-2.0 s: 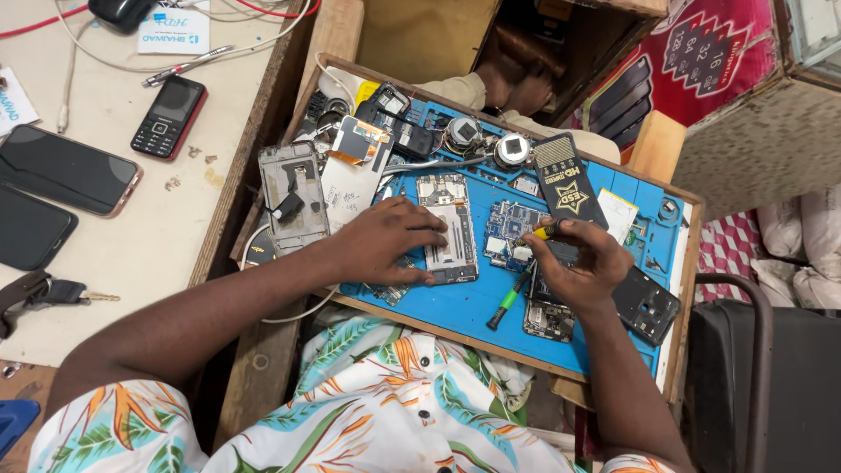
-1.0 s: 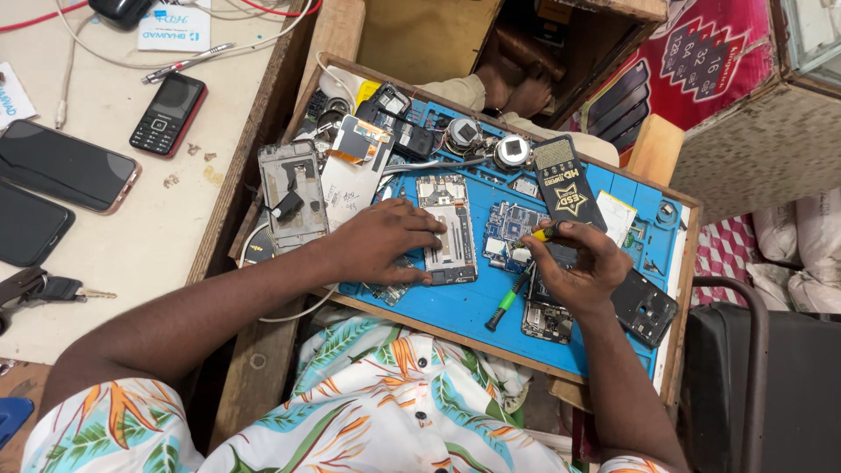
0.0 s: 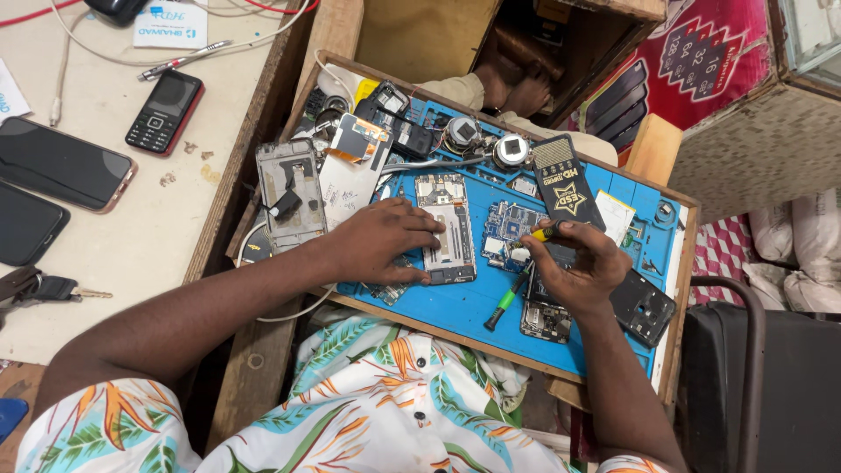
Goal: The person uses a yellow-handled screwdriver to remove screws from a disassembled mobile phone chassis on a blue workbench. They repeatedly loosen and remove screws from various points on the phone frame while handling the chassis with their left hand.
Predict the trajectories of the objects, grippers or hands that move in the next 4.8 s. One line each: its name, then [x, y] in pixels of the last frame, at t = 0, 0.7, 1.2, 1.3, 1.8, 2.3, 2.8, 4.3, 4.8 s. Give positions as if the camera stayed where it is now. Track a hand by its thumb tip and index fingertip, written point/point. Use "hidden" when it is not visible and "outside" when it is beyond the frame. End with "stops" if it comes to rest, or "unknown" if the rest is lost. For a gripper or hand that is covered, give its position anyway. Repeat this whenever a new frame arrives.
yellow-handled screwdriver: [543, 234] [542, 234] [542, 234] [542, 234] [542, 233] [541, 233] [540, 233] [558, 235] [563, 226]
small metal shield plate: [520, 254] [520, 254] [520, 254] [520, 254] [520, 254] [520, 254] [520, 254] [509, 241] [514, 236]
right hand: [528, 240]/[565, 223] [527, 241]/[564, 223] [528, 241]/[564, 223] [528, 241]/[564, 222] [527, 242]/[564, 223] [528, 242]/[564, 223] [527, 242]/[564, 224] [549, 241]/[600, 234] [556, 230]/[603, 224]

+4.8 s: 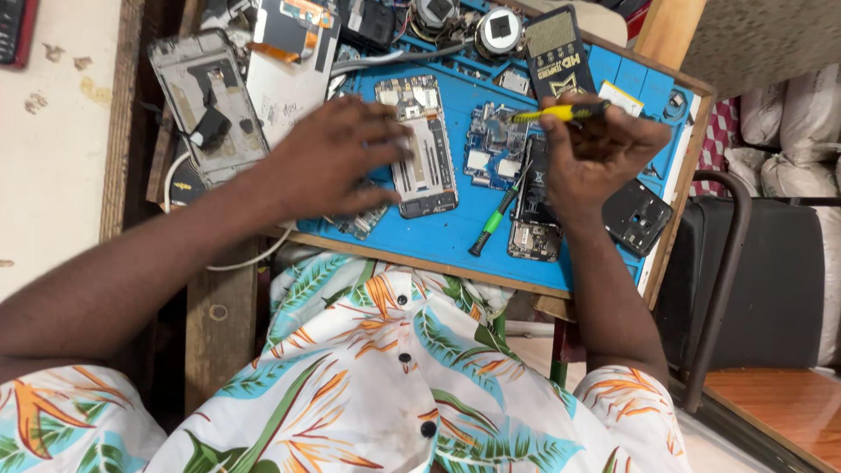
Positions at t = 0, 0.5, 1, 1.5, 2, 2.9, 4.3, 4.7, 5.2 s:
yellow-handled screwdriver: [561, 113] [596, 107] [527, 142] [501, 148] [491, 141] [494, 140] [484, 145] stops
small metal shield plate: [498, 127] [528, 142] [463, 178] [446, 181] [434, 170] stops
left hand: [394, 198]/[402, 155] [404, 200]/[405, 163] [428, 195]/[437, 181] [434, 194]/[434, 178] [422, 178]/[419, 166] [420, 171]/[420, 160] [417, 176]/[416, 166] [415, 170]/[411, 161] [414, 173]/[411, 160]
right hand: [552, 119]/[614, 110] [600, 106]/[665, 89] [531, 147]/[581, 120] [503, 154]/[551, 126] [492, 151]/[539, 121] [496, 147]/[543, 120] [485, 152]/[532, 126] stops

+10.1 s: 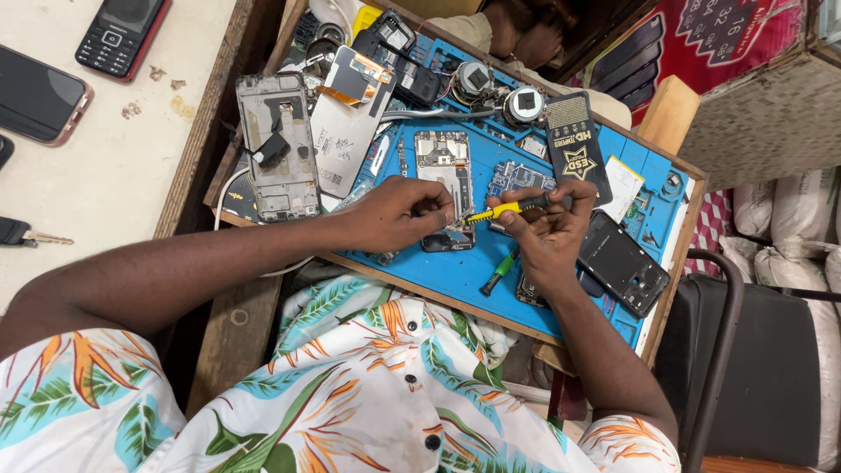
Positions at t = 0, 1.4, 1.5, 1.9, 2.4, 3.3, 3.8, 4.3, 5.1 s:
yellow-handled screwdriver: [507, 209] [516, 209] [521, 208] [542, 197] [538, 201] [538, 205] [544, 204] [540, 203] [537, 205]
small metal shield plate: [459, 226] [464, 230] [467, 229] [481, 216] [477, 222] [477, 218] [482, 217] [479, 218] [476, 220]
left hand: [448, 219]/[444, 218] [446, 220]/[440, 206] [447, 220]/[441, 205] [447, 224]/[428, 211] [447, 222]/[413, 211] stops
right hand: [507, 213]/[550, 195] [516, 212]/[558, 194] [523, 209]/[565, 191] [546, 199]/[587, 186] [544, 201]/[585, 187] [540, 208]/[588, 197] [543, 207]/[590, 196] [542, 207]/[587, 194] [537, 212]/[583, 195]

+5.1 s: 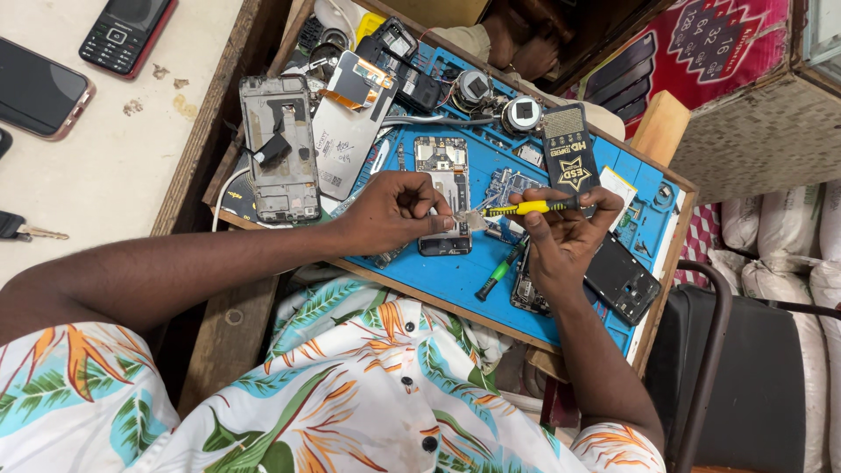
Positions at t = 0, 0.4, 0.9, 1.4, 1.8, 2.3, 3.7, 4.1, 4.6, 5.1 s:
yellow-handled screwdriver: [532, 208] [534, 207] [534, 207] [538, 205] [535, 214] [536, 208] [515, 227] stops
small metal shield plate: [472, 221] [471, 221] [472, 220] [482, 219] [477, 223] [481, 231] [478, 251] [483, 250] stops
left hand: [447, 225]/[411, 216] [448, 225]/[417, 212] [447, 229]/[419, 214] [437, 231]/[420, 206] [413, 215]/[427, 193] [427, 248]/[430, 220] [423, 272]/[424, 262] stops
right hand: [532, 214]/[577, 198] [528, 216]/[578, 199] [529, 216]/[578, 199] [535, 215]/[584, 196] [531, 220]/[582, 210] [535, 215]/[586, 189] [511, 231]/[549, 207] [517, 229]/[551, 206] [527, 224]/[555, 196] [527, 224]/[555, 199]

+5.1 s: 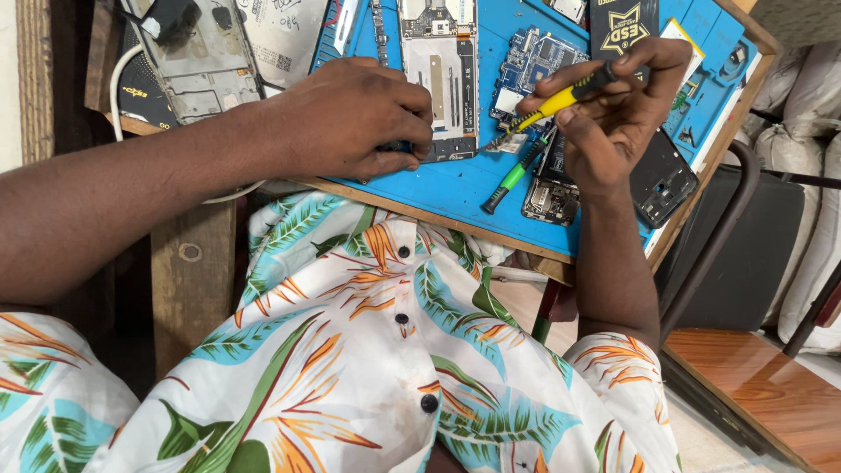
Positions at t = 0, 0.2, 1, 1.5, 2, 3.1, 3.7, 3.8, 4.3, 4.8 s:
yellow-handled screwdriver: [557, 102] [554, 103] [548, 91] [554, 78] [558, 84] [548, 106] [558, 103] [557, 107] [560, 111] [579, 92]
small metal shield plate: [505, 143] [503, 145] [500, 143] [483, 139] [482, 141] [468, 143] [504, 134] [503, 138] [504, 145] [497, 132]
left hand: [412, 169]/[415, 154] [412, 169]/[415, 154] [413, 169]/[416, 154] [449, 181]/[460, 144] [449, 170]/[445, 156] [440, 163]/[435, 136] [421, 164]/[430, 134] [421, 163]/[428, 134] [421, 163]/[426, 136] [438, 170]/[438, 123]
right hand: [568, 103]/[624, 66] [568, 102]/[622, 63] [563, 89]/[606, 37] [564, 85]/[618, 35] [565, 91]/[621, 45] [552, 116]/[623, 85] [562, 109]/[630, 73] [563, 111]/[629, 76] [564, 114]/[629, 80] [586, 102]/[662, 61]

